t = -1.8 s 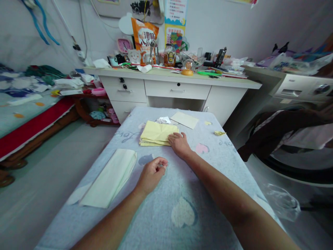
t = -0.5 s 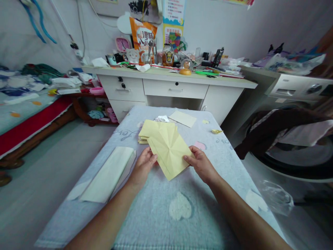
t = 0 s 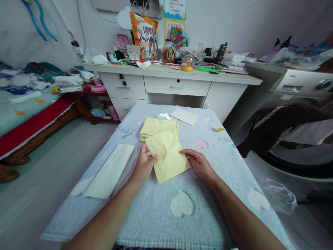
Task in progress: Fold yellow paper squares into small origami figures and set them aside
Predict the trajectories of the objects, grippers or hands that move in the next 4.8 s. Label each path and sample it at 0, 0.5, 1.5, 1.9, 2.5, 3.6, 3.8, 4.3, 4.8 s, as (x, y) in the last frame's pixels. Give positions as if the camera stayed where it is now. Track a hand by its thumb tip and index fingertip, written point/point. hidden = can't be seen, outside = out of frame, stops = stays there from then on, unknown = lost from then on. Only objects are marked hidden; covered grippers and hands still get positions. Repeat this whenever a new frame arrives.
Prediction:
yellow paper sheet: (168, 154) (173, 161) (175, 161) (176, 166) (176, 167) (179, 170) stops
left hand: (160, 156)/(152, 141) (161, 162)/(162, 148) (169, 173)/(172, 165) (168, 171)/(169, 157) (164, 171)/(167, 172) (166, 170)/(169, 169) stops
right hand: (188, 156)/(181, 153) (180, 166)/(177, 154) (184, 164)/(179, 165) (184, 167)/(183, 160) (187, 167)/(185, 153) (190, 169)/(187, 154) stops

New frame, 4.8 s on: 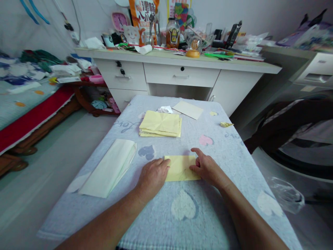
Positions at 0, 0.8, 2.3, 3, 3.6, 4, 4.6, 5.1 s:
yellow paper sheet: (182, 168) (182, 168) (175, 167) (173, 168) (176, 168) (181, 168) stops
left hand: (167, 167)/(170, 163) (167, 166)/(169, 161) (173, 175)/(171, 159) (160, 178)/(169, 159) (164, 179)/(169, 159) unknown
right hand: (193, 167)/(190, 151) (193, 166)/(190, 150) (183, 170)/(181, 170) (170, 177)/(179, 166) (175, 178)/(183, 167) (196, 177)/(200, 162) (182, 167)/(184, 151) (185, 162)/(184, 155)

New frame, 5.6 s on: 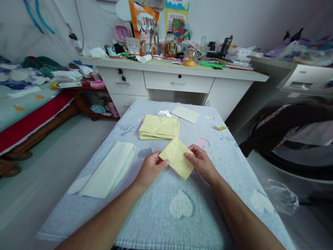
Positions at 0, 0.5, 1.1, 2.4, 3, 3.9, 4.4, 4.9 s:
yellow paper sheet: (178, 158) (176, 162) (176, 164) (173, 153) (172, 156) stops
left hand: (171, 161)/(171, 156) (165, 154)/(162, 161) (160, 152)/(160, 148) (168, 159)/(168, 148) (163, 161)/(168, 150) (167, 170)/(168, 168) (167, 168)/(167, 168) (167, 166)/(167, 167)
right hand: (185, 153)/(188, 154) (182, 158)/(180, 163) (181, 157)/(180, 164) (173, 177)/(169, 162) (171, 176)/(172, 181) (180, 172)/(183, 174) (180, 167)/(182, 170) (180, 166)/(183, 169)

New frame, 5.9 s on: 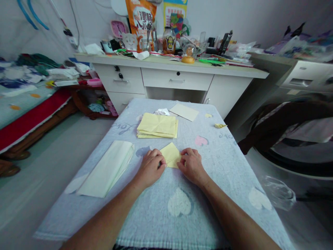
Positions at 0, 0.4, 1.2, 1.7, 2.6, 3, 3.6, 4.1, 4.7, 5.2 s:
yellow paper sheet: (171, 155) (171, 155) (172, 154) (172, 154) (173, 155) (175, 156) (171, 157) (168, 165) (170, 158) (170, 162)
left hand: (164, 164)/(165, 165) (163, 164)/(165, 163) (168, 163)/(174, 162) (166, 164)/(174, 161) (166, 163)/(174, 160) (165, 164)/(174, 160) (166, 164)/(163, 140) (166, 160)/(164, 148) (166, 158)/(162, 156) (166, 158)/(167, 146)
right hand: (179, 163)/(181, 167) (179, 163)/(181, 167) (178, 162)/(181, 166) (179, 163)/(181, 163) (176, 164)/(180, 142) (188, 169)/(185, 144) (176, 167)/(181, 157) (180, 165)/(178, 154) (179, 159)/(181, 146) (179, 158)/(181, 149)

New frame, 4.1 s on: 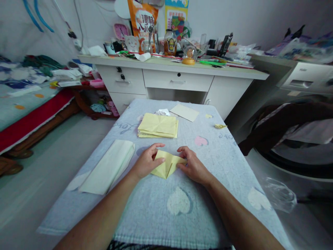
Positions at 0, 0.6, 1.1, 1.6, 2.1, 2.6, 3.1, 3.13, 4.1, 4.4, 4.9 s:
yellow paper sheet: (168, 164) (169, 157) (170, 161) (169, 164) (164, 162) (173, 153) stops
left hand: (166, 159)/(164, 147) (166, 157)/(162, 156) (166, 158)/(167, 146) (167, 159)/(169, 153) (163, 153)/(157, 138) (167, 164)/(169, 164) (165, 165)/(166, 166) stops
right hand: (180, 164)/(178, 153) (178, 158)/(181, 146) (178, 157)/(180, 148) (178, 161)/(177, 153) (180, 164)/(177, 163) (178, 167)/(177, 167) (176, 171)/(178, 171) (176, 171)/(179, 171) (178, 164)/(182, 167) stops

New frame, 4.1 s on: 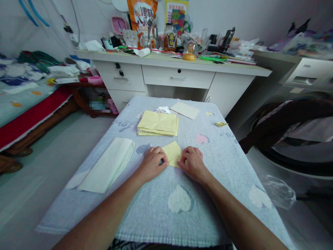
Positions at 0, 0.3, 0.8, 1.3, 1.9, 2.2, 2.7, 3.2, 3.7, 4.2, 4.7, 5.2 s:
yellow paper sheet: (173, 153) (173, 154) (172, 153) (173, 153) (173, 153) (172, 152) (171, 150) (172, 152) (176, 155) (174, 155) (168, 162) (168, 146)
left hand: (167, 162)/(166, 164) (167, 162)/(166, 163) (167, 162)/(166, 163) (166, 162)/(166, 163) (167, 162)/(171, 161) (167, 161)/(172, 160) (167, 161)/(171, 160) (167, 162)/(171, 160) (166, 162)/(172, 160) (166, 158)/(170, 147) (165, 155)/(164, 141) (161, 147)/(158, 140)
right hand: (179, 162)/(182, 165) (179, 162)/(183, 165) (179, 161)/(182, 164) (180, 161)/(183, 164) (180, 162)/(178, 156) (181, 163)/(174, 158) (170, 160)/(175, 157) (174, 163)/(176, 144) (187, 169)/(183, 146) (177, 165)/(182, 152) (179, 167)/(177, 151) (182, 153)/(190, 137)

